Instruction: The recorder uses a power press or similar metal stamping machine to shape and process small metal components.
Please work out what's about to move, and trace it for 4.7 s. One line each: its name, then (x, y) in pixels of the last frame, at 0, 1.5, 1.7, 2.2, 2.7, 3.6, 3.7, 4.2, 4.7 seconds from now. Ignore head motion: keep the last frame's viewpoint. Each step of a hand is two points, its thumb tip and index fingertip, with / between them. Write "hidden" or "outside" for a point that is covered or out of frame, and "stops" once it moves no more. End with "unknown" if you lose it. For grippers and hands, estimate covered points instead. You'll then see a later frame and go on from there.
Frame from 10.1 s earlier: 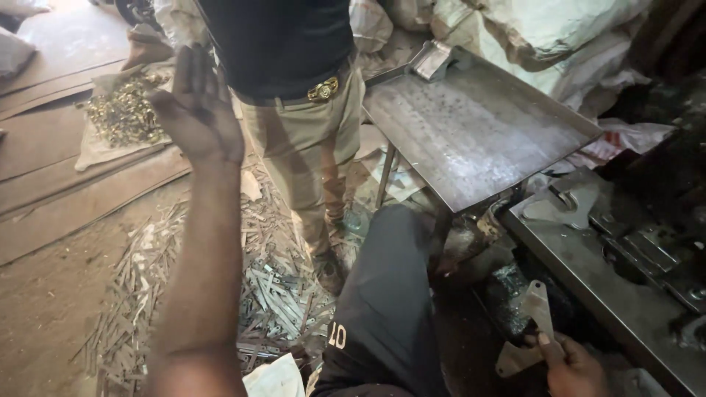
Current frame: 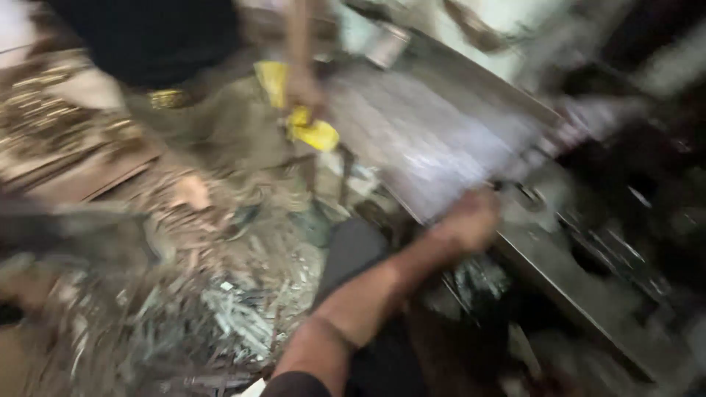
left hand: (493, 220)/(492, 213) (518, 225)/(531, 202) (524, 219)/(533, 198) (517, 221)/(526, 197) (514, 216)/(523, 195) (505, 225)/(513, 207) (504, 226)/(511, 209) (506, 226)/(513, 207) (524, 226)/(543, 212)
right hand: (528, 386)/(533, 373) outside outside (690, 307)/outside (689, 301)/outside (702, 329)/outside (705, 334)/outside (703, 335)/outside outside

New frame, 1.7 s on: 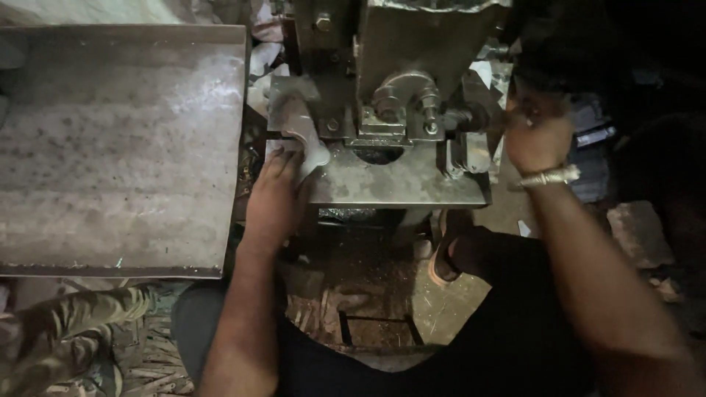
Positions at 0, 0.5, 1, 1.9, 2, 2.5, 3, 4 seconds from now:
flat Y-shaped metal plate: (303, 138) (303, 138) (303, 138) (303, 138) (303, 138) (304, 152) (316, 158) (384, 173)
left hand: (311, 178)/(299, 151) (309, 183)/(294, 153) (303, 180)/(290, 152) (305, 194)/(293, 172) (304, 194)/(295, 174) (307, 193)/(294, 172) (313, 197)/(313, 171) (390, 216)/(389, 192)
right hand: (512, 106)/(526, 96) (469, 118)/(495, 113) (467, 122)/(496, 124) (488, 151)/(506, 133) (492, 153)/(505, 137) (491, 153)/(506, 140) (489, 146)/(510, 124) (411, 198)/(411, 184)

